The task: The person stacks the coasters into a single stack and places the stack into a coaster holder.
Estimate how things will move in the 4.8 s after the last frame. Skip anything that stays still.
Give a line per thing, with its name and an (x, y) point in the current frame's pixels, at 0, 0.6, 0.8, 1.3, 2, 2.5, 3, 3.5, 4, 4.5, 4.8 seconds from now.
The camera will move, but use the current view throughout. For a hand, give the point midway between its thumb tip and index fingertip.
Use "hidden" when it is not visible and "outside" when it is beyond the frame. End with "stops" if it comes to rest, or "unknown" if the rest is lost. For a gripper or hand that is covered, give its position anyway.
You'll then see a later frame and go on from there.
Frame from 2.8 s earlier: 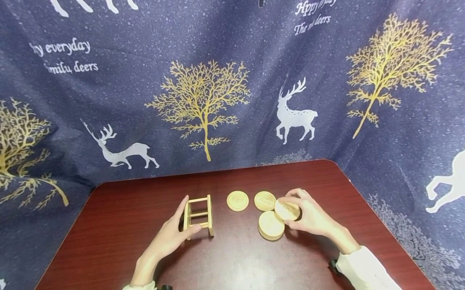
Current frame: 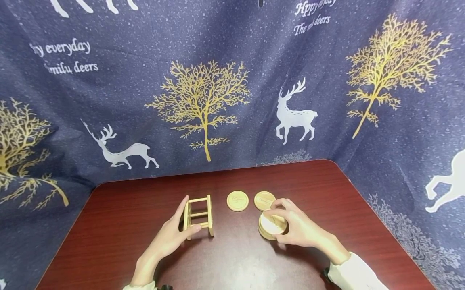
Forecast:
right hand: (269, 227) (268, 227) (268, 227) (268, 226) (268, 225) (266, 225) (269, 210) (270, 200) (271, 196) (269, 194) (268, 193)

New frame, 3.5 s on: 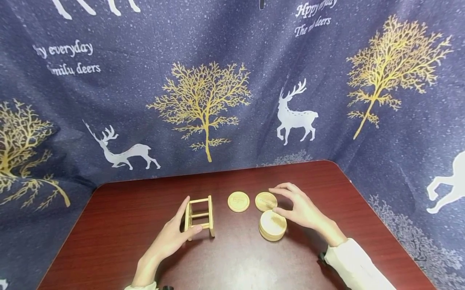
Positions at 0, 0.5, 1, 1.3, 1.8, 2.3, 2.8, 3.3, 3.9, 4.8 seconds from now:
right hand: (271, 201) (272, 197) (270, 195) (269, 193) (267, 191) (267, 192) (266, 195) (261, 197) (257, 201) (258, 201)

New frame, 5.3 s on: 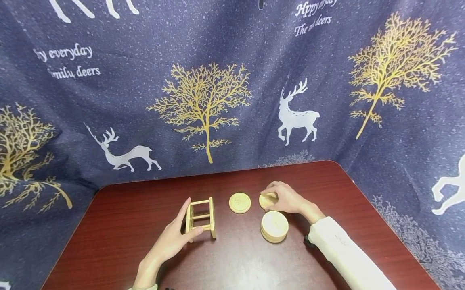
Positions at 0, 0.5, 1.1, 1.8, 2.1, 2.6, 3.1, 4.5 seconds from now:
round bamboo coaster: (269, 201) (270, 200) (272, 199) (275, 197) (275, 197) (277, 200) (278, 203) (278, 212)
right hand: (263, 203) (263, 202) (267, 199) (269, 198) (270, 198) (271, 200) (272, 204) (272, 213)

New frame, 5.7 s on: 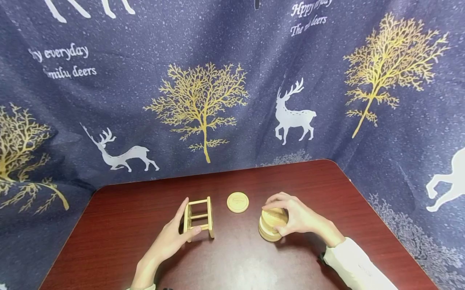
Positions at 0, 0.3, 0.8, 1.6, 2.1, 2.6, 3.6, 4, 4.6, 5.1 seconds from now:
right hand: (269, 221) (268, 222) (268, 224) (267, 226) (267, 227) (267, 228) (256, 216) (249, 214) (245, 210) (241, 209)

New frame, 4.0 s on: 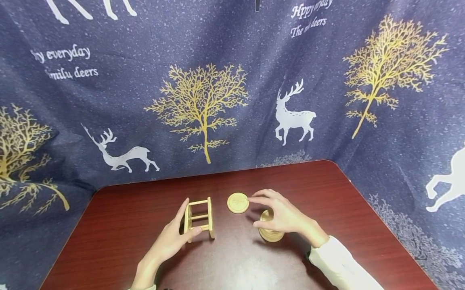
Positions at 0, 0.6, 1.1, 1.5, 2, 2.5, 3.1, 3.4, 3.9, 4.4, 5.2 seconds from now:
right hand: (250, 214) (245, 211) (242, 209) (241, 205) (236, 203) (234, 201) (231, 203) (231, 203) (232, 204) stops

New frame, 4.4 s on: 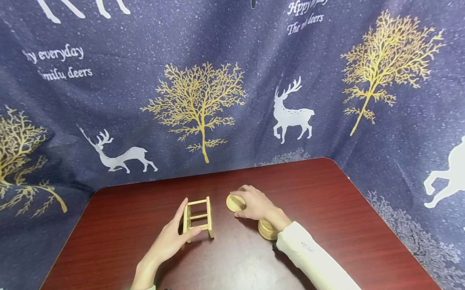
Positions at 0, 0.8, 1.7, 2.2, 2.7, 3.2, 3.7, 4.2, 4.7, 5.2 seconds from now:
round bamboo coaster: (236, 203) (237, 204) (237, 206) (236, 203) (237, 202) (239, 201) (239, 203) (240, 204) (243, 207) (248, 210)
right hand: (232, 205) (232, 206) (232, 209) (232, 206) (232, 205) (234, 205) (235, 207) (236, 209) (240, 211) (244, 215)

